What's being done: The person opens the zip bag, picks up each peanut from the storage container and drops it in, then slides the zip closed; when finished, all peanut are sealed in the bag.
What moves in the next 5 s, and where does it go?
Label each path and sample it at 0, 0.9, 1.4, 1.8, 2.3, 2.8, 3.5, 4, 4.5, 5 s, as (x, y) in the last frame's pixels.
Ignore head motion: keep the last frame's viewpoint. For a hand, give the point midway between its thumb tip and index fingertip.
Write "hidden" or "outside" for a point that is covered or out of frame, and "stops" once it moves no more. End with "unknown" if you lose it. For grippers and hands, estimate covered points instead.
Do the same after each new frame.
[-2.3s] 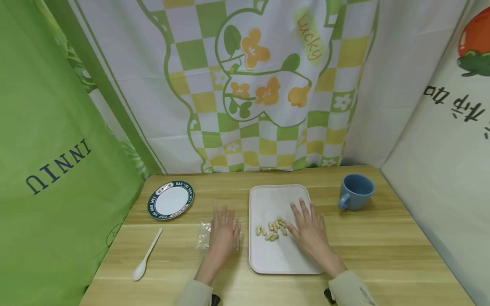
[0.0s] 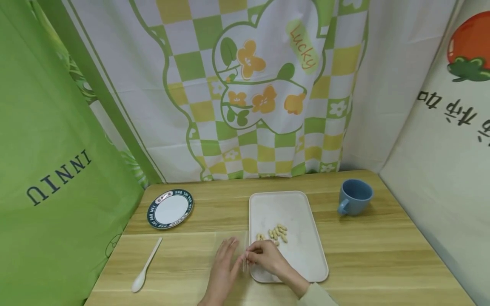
clear zip bag: (231, 252) (233, 263) (228, 266) (237, 267) (236, 264) (233, 265) (237, 258) (240, 257) (239, 250) (237, 247)
left hand: (246, 247) (247, 253) (243, 259) (240, 268) (241, 262) (248, 265) (252, 253) (254, 252) (252, 248) (250, 245)
right hand: (248, 253) (247, 263) (246, 258) (258, 249) (251, 254) (251, 257) (246, 257) (248, 255) (260, 231) (280, 221)

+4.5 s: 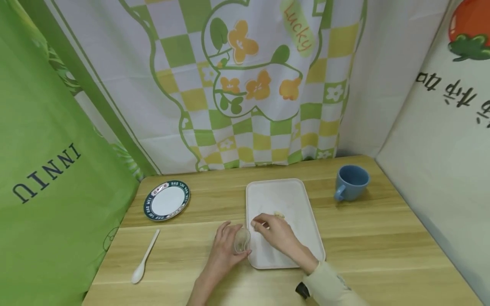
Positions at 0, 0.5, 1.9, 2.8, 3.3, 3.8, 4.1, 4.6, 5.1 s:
clear zip bag: (237, 241) (235, 238) (236, 231) stops
peanut in shell: (279, 215) (278, 213) (248, 217) hidden hidden hidden hidden hidden hidden
peanut in shell: (278, 220) (278, 220) (278, 220) (278, 220) (278, 220) (279, 217) (277, 215) (262, 214) (246, 222)
left hand: (250, 238) (248, 235) (248, 228) stops
right hand: (257, 221) (277, 210) (253, 213) (265, 209) (283, 215) (285, 216) (284, 214) (269, 212) (252, 223)

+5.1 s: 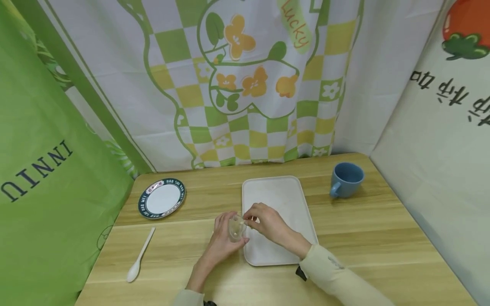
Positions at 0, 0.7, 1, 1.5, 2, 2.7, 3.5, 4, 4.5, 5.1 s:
peanut in shell: hidden hidden hidden (276, 222) (275, 221) (261, 210) (242, 220) (240, 223) hidden hidden
right hand: (249, 220) (245, 223) (264, 208) (281, 221) (281, 221) (265, 209) (246, 220) (247, 220) (272, 208) (272, 213)

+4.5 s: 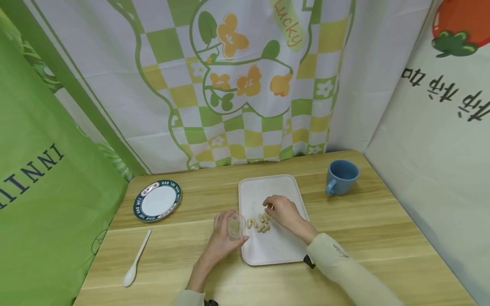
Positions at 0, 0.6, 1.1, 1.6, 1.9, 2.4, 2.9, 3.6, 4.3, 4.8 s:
peanut in shell: (266, 217) (266, 215) (267, 214) (261, 210) (247, 212) (239, 221) hidden hidden hidden hidden
peanut in shell: (261, 218) (261, 218) (261, 218) (261, 218) hidden hidden hidden (264, 217) (264, 211) (247, 213)
right hand: (268, 207) (268, 212) (271, 214) (264, 209) (251, 210) (243, 219) (253, 205) (267, 215) (267, 209) (251, 211)

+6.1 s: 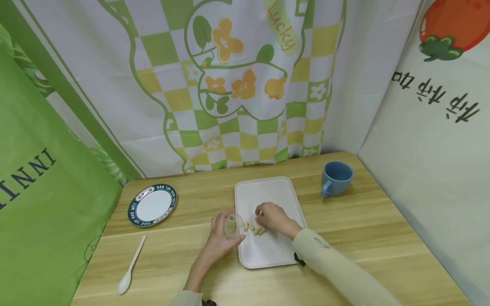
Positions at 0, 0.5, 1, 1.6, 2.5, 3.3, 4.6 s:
peanut in shell: (259, 218) (260, 216) (251, 211) (240, 220) hidden hidden hidden
peanut in shell: (262, 231) (262, 231) (262, 231) (262, 231) (262, 230) (261, 221) hidden
right hand: (259, 215) (263, 216) (253, 208) (243, 218) (267, 227) (266, 219) (244, 216)

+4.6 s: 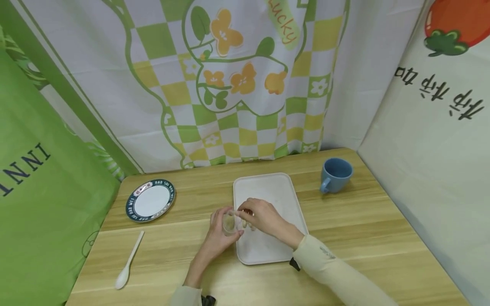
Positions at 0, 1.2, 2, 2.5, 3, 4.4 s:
peanut in shell: hidden (254, 226) (234, 214) (232, 221) hidden hidden
right hand: (242, 213) (258, 224) (241, 213) (238, 218) (241, 208) (254, 219)

